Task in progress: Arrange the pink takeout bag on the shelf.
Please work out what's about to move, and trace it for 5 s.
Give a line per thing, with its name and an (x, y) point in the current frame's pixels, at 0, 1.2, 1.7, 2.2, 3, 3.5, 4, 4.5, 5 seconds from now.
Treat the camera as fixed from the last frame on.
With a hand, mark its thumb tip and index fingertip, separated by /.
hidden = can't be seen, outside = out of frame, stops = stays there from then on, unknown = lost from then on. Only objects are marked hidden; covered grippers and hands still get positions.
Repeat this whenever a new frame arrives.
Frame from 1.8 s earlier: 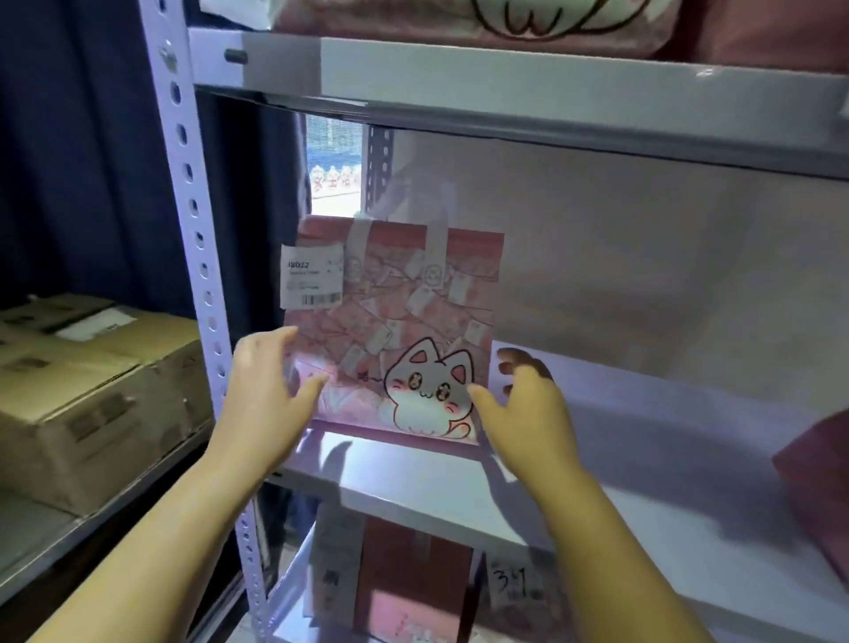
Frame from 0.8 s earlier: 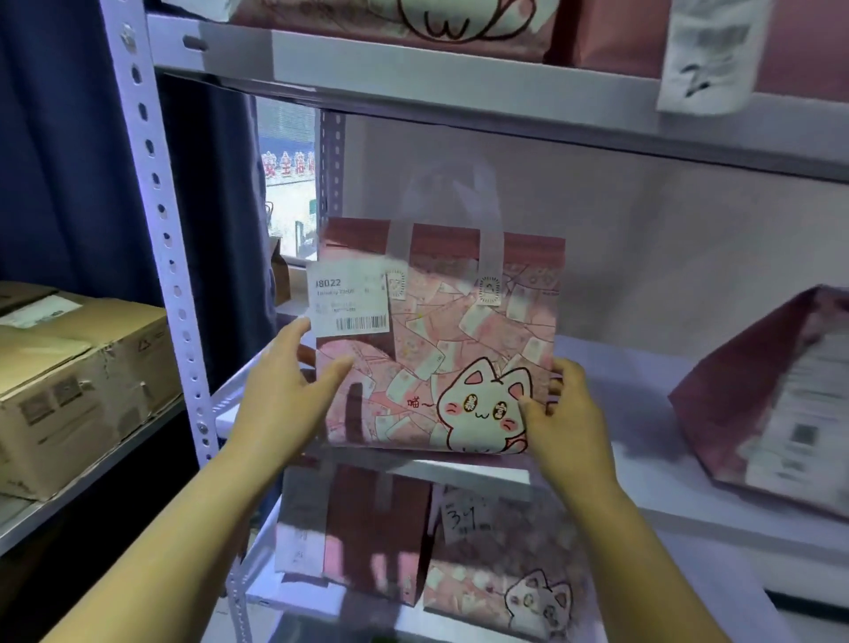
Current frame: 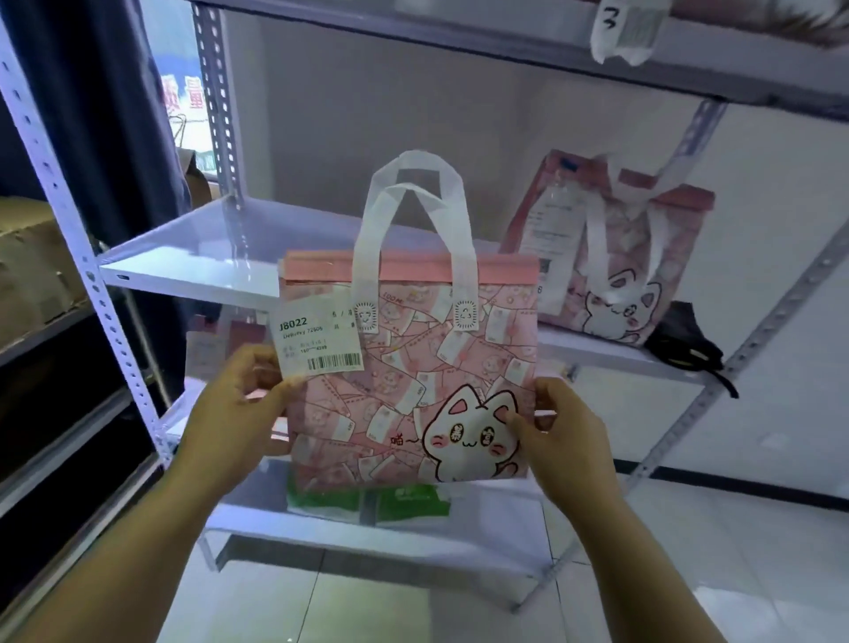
pink cat-print bag with small printed label: (411, 371) (517, 427) (515, 414) (518, 411) (510, 415) stops
pink cat-print bag marked 39: (364, 393) (364, 393) (364, 393) (364, 393) (364, 393) (380, 399) (387, 409) (385, 428) (369, 483)
left hand: (300, 374)/(293, 366) (458, 418)/(463, 415) (463, 417)/(467, 400) (472, 431)/(473, 413) (346, 452)/(340, 445) (323, 416)/(307, 391) (323, 412)/(310, 392) (309, 433)/(311, 425) (261, 519)/(259, 520)
right hand: (507, 411)/(514, 392) (568, 449)/(576, 436) (549, 440)/(561, 417) (560, 439)/(574, 424) (428, 449)/(434, 442) (416, 425)/(426, 422) (432, 430)/(428, 426) (434, 448)/(426, 444) (446, 512)/(439, 512)

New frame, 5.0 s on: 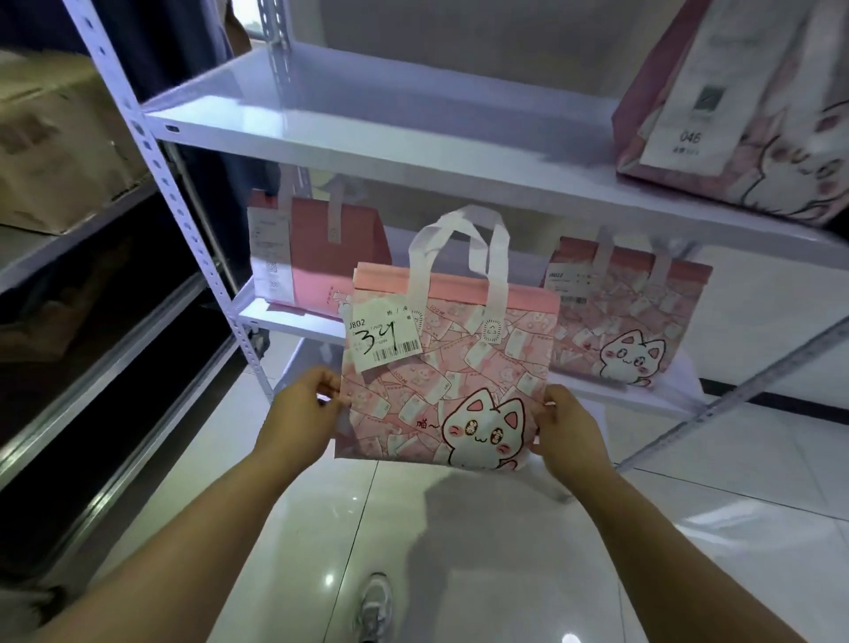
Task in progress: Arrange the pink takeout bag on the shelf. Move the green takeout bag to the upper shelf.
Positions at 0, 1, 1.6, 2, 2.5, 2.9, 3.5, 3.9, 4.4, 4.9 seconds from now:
pink cat-print bag marked 39: (448, 371) (507, 39) (538, 42) (545, 37) (552, 34) stops
left hand: (343, 395)/(342, 396) (343, 82)/(333, 74) (417, 60)/(416, 50) (424, 59)/(428, 49) (413, 85)/(403, 70) (357, 211)/(353, 204) (316, 405)/(310, 403) (327, 419)/(323, 420) (356, 426)/(353, 427) (363, 419)/(360, 416)
right hand: (537, 405)/(528, 404) (665, 99)/(650, 96) (646, 85)/(645, 69) (628, 111)/(627, 76) (646, 96)/(673, 68) (555, 218)/(555, 203) (479, 398)/(482, 396) (451, 422)/(454, 420) (434, 433)/(436, 430) (421, 427)/(425, 423)

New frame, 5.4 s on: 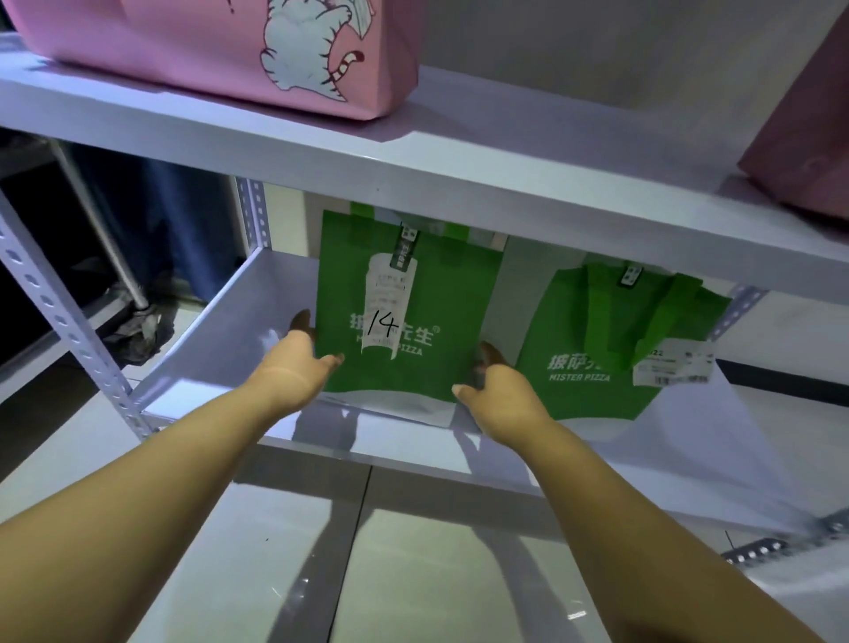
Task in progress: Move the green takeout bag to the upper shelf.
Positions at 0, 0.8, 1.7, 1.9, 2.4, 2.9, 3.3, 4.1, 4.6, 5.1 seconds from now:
green pizza bag marked 14: (402, 318) (367, 486) hidden hidden hidden hidden hidden hidden hidden hidden
left hand: (338, 354)/(311, 314) (219, 548)/(210, 554) unknown
right hand: (454, 382)/(468, 378) (501, 539)/(486, 546) unknown

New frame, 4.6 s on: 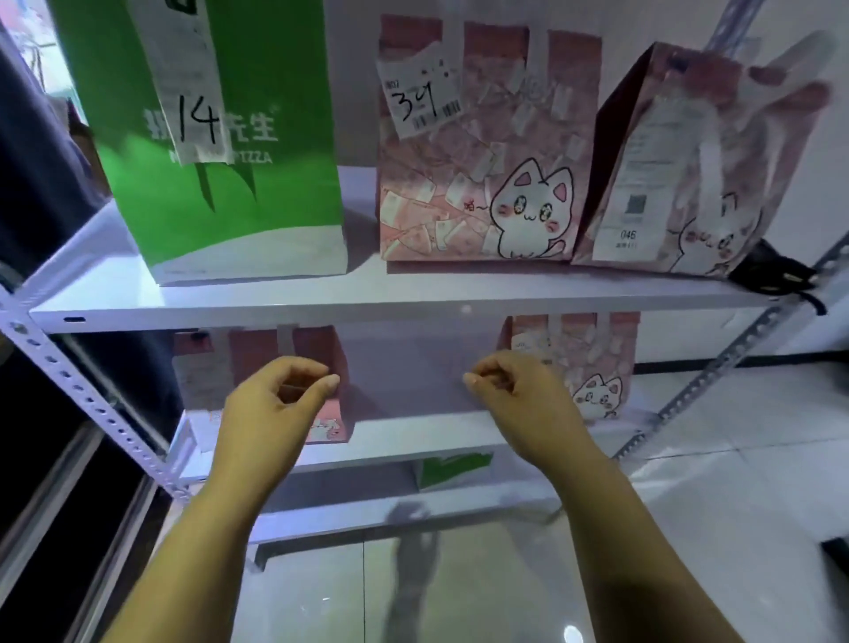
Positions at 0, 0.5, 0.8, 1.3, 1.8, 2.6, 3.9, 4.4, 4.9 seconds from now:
green pizza bag with barcode label: (452, 469) (452, 469) (452, 469) (452, 469) (452, 469) (456, 494) (470, 555) (466, 466) (448, 428)
left hand: (334, 378)/(331, 375) (459, 502)/(461, 507) (471, 529)/(474, 536) (448, 516)/(449, 522) (437, 489)/(428, 479) (423, 510)/(426, 502) (402, 565)/(428, 573) (401, 482)/(424, 490) (397, 440)/(392, 426)
right hand: (469, 372)/(472, 380) (579, 481)/(580, 485) (563, 508)/(565, 513) (513, 507)/(515, 513) (490, 483)/(499, 467) (489, 500)/(485, 499) (513, 527)/(508, 542) (517, 459)/(509, 460) (493, 433)/(487, 432)

